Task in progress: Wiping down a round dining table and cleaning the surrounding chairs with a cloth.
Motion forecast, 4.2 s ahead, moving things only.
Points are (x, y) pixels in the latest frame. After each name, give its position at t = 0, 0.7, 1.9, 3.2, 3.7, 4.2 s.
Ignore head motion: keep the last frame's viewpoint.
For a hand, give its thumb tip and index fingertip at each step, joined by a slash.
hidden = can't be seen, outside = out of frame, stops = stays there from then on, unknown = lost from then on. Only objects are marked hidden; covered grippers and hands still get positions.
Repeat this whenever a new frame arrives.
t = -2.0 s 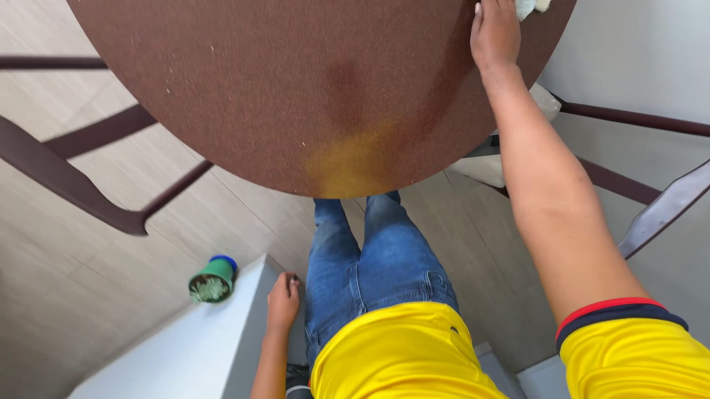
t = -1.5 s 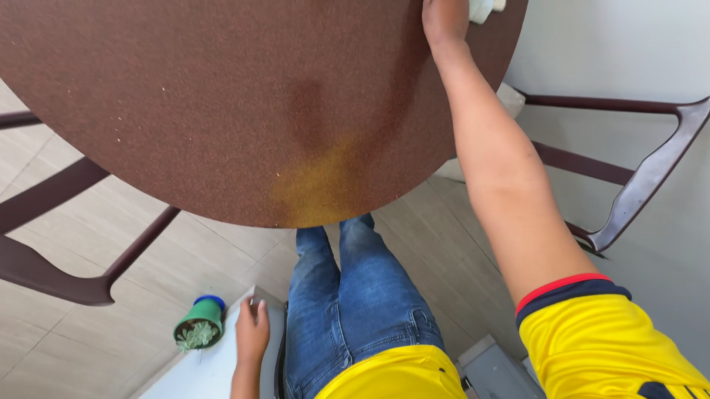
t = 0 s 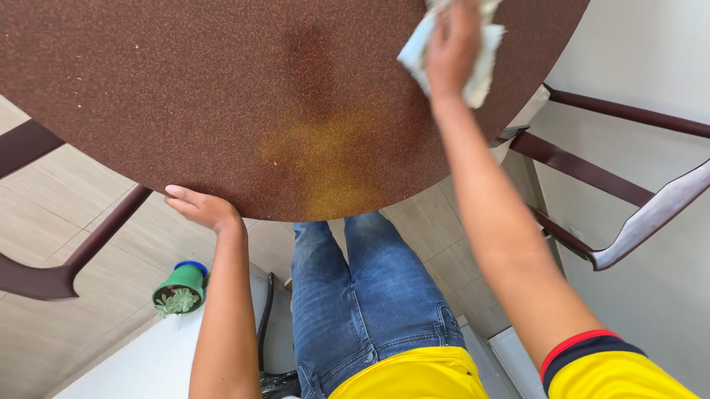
pale blue-white cloth: (455, 50) (413, 176) hidden (335, 68) (653, 75) (499, 18)
left hand: (170, 191)/(167, 190) (181, 204)/(146, 186) (214, 186)/(183, 147) (256, 218)/(205, 197) (242, 228)/(186, 214) (234, 240)/(168, 230)
right hand: (440, 14)/outside (440, 172)/(428, 160) unknown

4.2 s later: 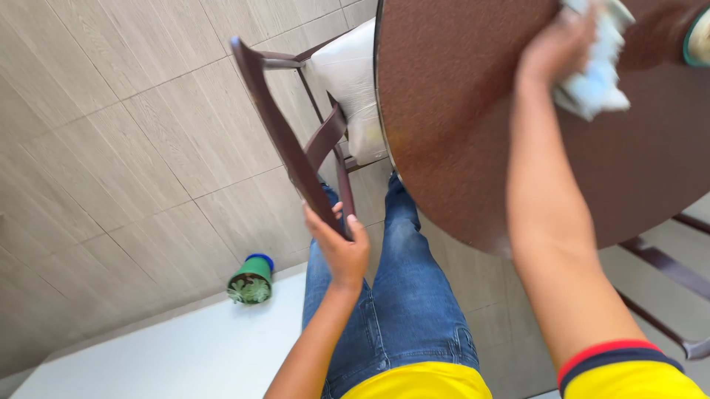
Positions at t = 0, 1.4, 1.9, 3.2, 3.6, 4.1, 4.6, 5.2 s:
pale blue-white cloth: (593, 61) (471, 164) (574, 113) (456, 57) (476, 177) (300, 85) (451, 218) (430, 163)
left hand: (349, 218)/(302, 201) (299, 286)/(251, 288) (294, 287)/(246, 286) (299, 219)/(268, 188) (162, 329)/(138, 325) (171, 304)/(164, 290) (113, 315)/(103, 308) (124, 261)/(121, 244)
right hand: (564, 23)/(581, 13) (499, 170)/(510, 166) (534, 130)/(555, 112) (502, 80)/(480, 63) (460, 153)/(476, 146) (359, 86)/(344, 71) (469, 225)/(465, 216) (414, 147)/(431, 141)

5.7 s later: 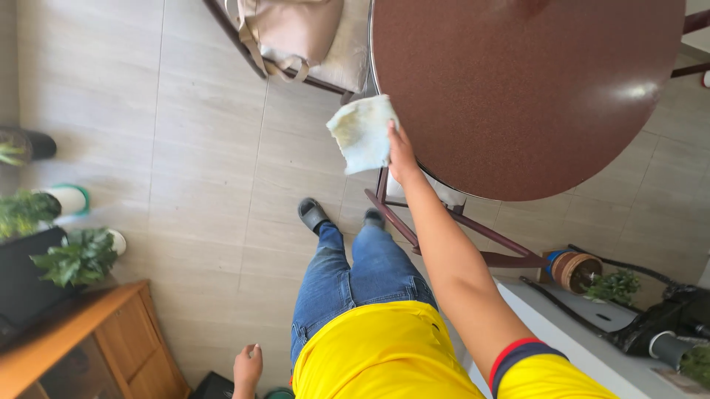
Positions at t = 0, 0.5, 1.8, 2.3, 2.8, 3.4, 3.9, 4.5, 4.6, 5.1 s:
pale blue-white cloth: (364, 133) (514, 136) (381, 57) (521, 126) (532, 25) outside (419, 38) (519, 53) (519, 20) outside
left hand: (257, 339)/(254, 340) (259, 253)/(258, 248) (232, 181)/(230, 186) (238, 113)/(230, 130) (252, 120)/(244, 130) (222, 120)/(214, 135) (214, 124)/(210, 137) (232, 132)/(230, 137) (236, 127)/(235, 133) (248, 103)/(247, 110)
right hand: (392, 122)/(383, 116) (540, 142)/(538, 139) (420, 56)/(406, 57) (543, 119)/(539, 121) (524, 0)/outside outside (457, 31)/(444, 37) (509, 32)/(521, 33) (502, 4)/(515, 1) outside

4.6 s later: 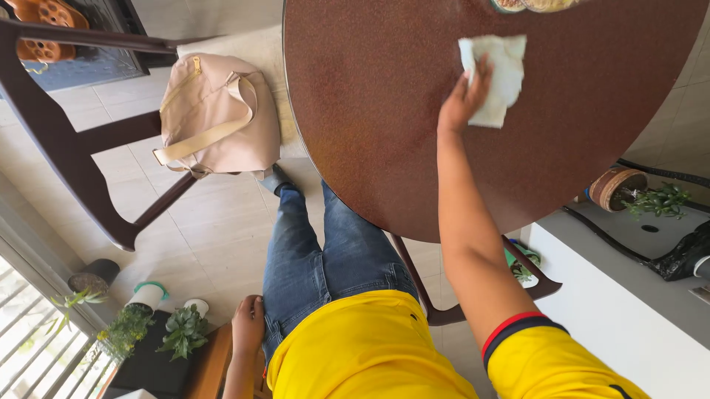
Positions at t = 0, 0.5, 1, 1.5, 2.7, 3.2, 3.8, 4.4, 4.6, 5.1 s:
pale blue-white cloth: (494, 80) (455, 14) (344, 136) outside outside (320, 2) outside outside outside outside
left hand: (258, 300)/(260, 299) (259, 267)/(261, 268) (254, 240)/(257, 240) (239, 242)/(243, 242) (236, 237)/(243, 239) (240, 238)/(247, 239) (325, 102)/(314, 84) (363, 39)/(331, 15) stops
right hand: (468, 72)/(483, 55) outside (351, 144)/(338, 141) outside outside (319, 21)/(321, 11) outside outside outside outside

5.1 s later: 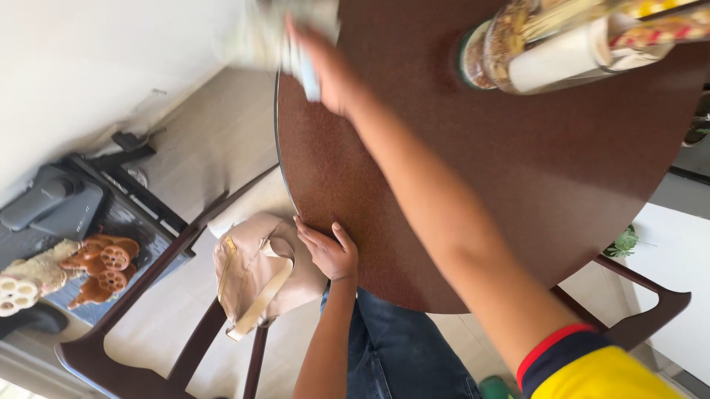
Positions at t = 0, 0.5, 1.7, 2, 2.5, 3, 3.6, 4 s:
pale blue-white cloth: (283, 35) (473, 236) (540, 226) (541, 224) (540, 225) (543, 222) (543, 201) (517, 172)
decorative glass vase filled with grains and pasta: (560, 47) (560, 47) (515, 49) (538, 49) (583, 48) (623, 47) stops
left hand: (334, 220)/(293, 216) (326, 220)/(290, 219) (515, 47)/outside unknown
right hand: (301, 41)/(286, 44) (518, 243)/(505, 223) (504, 223)/(523, 203) (503, 223)/(525, 203) (501, 225)/(525, 203) (512, 227)/(526, 202) (513, 212)/(528, 185) (496, 145)/(522, 135)

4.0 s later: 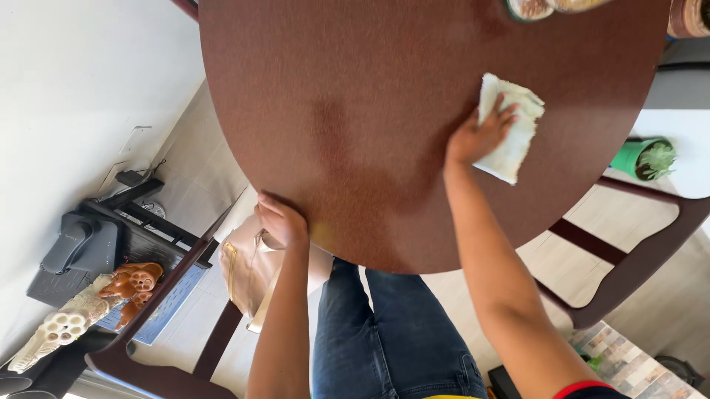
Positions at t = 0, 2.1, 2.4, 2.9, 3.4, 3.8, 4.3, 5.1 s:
pale blue-white cloth: (507, 127) hidden (229, 16) outside (198, 52) (440, 99) (529, 109) (318, 169)
left hand: (260, 195)/(268, 192) (265, 194)/(280, 203) (263, 197)/(278, 207) (263, 192)/(276, 202) (268, 192)/(280, 203) (263, 197)/(276, 198) (285, 231)/(291, 220) (325, 302)/(329, 290)
right hand: (479, 107)/(502, 89) outside outside outside (205, 17)/(204, 21) (477, 113)/(466, 86) (500, 104)/(528, 97) (365, 162)/(343, 140)

